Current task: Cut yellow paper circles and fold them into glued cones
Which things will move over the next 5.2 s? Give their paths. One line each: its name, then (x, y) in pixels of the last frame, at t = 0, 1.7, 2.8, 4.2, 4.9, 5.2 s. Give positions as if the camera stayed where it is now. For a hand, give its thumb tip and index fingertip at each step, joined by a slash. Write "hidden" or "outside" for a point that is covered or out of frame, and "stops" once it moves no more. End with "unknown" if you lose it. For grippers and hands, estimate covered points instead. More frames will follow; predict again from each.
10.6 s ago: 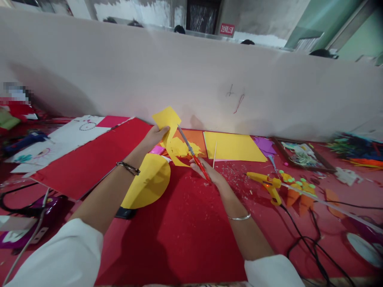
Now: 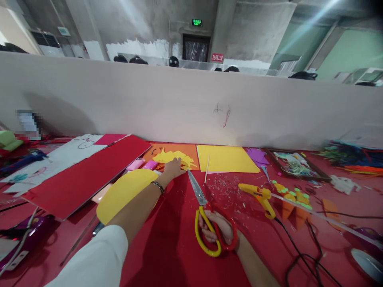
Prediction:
red and yellow scissors: (207, 215) (194, 168) stops
yellow paper circle piece: (124, 194) (132, 197) (176, 232) (196, 229) stops
left hand: (183, 168)/(181, 163) (115, 212)/(110, 196) (138, 229)/(146, 221) (194, 277)/(202, 244) outside/(206, 249) outside/(202, 248)
right hand: (197, 217)/(189, 215) (191, 173)/(192, 176) (213, 227)/(205, 223) (218, 233)/(222, 229) (219, 229)/(222, 231) (219, 229)/(223, 232)

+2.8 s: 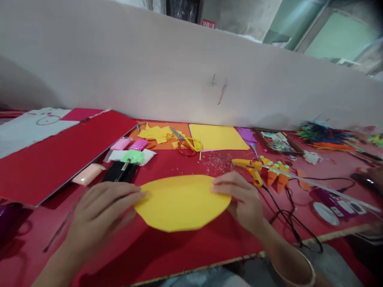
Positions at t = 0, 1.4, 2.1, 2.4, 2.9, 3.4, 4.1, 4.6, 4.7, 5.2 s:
yellow paper circle piece: (183, 203) (195, 200) (193, 200) (192, 200) (192, 201) (196, 200) (195, 201) (192, 204) (191, 204) (195, 201)
left hand: (136, 205)/(144, 196) (194, 239)/(201, 212) (200, 251)/(204, 216) (198, 250)/(201, 215) (162, 257)/(170, 221) (160, 256)/(169, 221) (155, 251)/(170, 218) (158, 228)/(163, 206) (159, 228)/(163, 206) (163, 203)/(167, 182)
right hand: (217, 194)/(210, 191) (214, 202)/(217, 198) (215, 198)/(217, 200) (215, 198)/(218, 200) (216, 200)/(214, 187) (190, 243)/(183, 221) (239, 234)/(226, 219) (211, 213)/(208, 186) (209, 209)/(204, 184) (220, 188)/(216, 192)

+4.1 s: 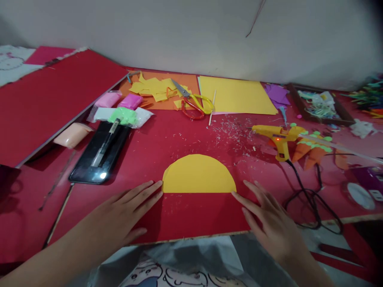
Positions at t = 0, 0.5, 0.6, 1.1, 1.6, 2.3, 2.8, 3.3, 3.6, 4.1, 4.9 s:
yellow paper circle piece: (199, 175) (194, 176) (192, 176) (198, 174) (203, 178) (220, 183) (216, 184) stops
left hand: (152, 220)/(166, 192) (155, 198)/(161, 176) (156, 198)/(161, 176) (153, 178)/(160, 151) (198, 164)/(202, 152) (208, 174)/(210, 156) (211, 161)/(211, 143) (206, 158)/(209, 152) (207, 158)/(211, 148) (208, 172)/(215, 158) (212, 195)/(219, 171)
right hand: (246, 209)/(233, 194) (216, 186)/(216, 157) (215, 183)/(211, 155) (232, 162)/(227, 167) (223, 149)/(220, 154) (242, 158)/(241, 156) (238, 165)/(236, 165) (234, 170)/(229, 169) (240, 173)/(233, 172) unknown

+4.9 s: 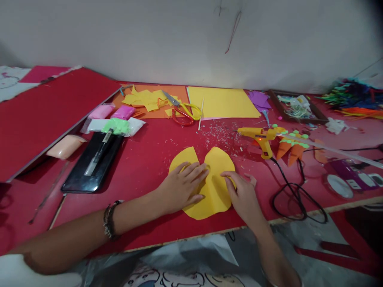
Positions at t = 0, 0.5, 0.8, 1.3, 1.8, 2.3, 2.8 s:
yellow paper circle piece: (207, 187) (202, 181) (203, 184) (220, 189) (234, 182) (218, 155) (201, 157)
yellow paper semicircle: hidden hidden hidden hidden (184, 176) (180, 176) (173, 184)
left hand: (204, 195)/(209, 172) (198, 195)/(202, 172) (197, 196)/(203, 174) unknown
right hand: (228, 178)/(221, 176) (222, 183)/(219, 168) (224, 187)/(218, 180) (233, 196)/(227, 194) (244, 191)/(240, 178) (231, 156)/(227, 141) (210, 149)/(207, 146)

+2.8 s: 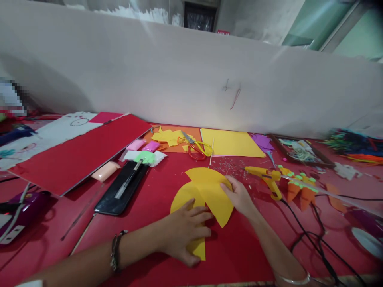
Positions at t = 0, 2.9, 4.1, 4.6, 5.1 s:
yellow paper circle piece: (213, 191) (210, 233) (201, 219) (200, 214) (200, 212)
yellow paper semicircle: (188, 215) (169, 189) stops
left hand: (202, 272)/(214, 239) outside (193, 236)/(190, 204) (190, 233)/(190, 206) (188, 239)/(196, 220)
right hand: (221, 184)/(219, 181) (231, 234)/(212, 225) (219, 238)/(215, 244) (213, 214)/(213, 220) (211, 209)/(213, 215)

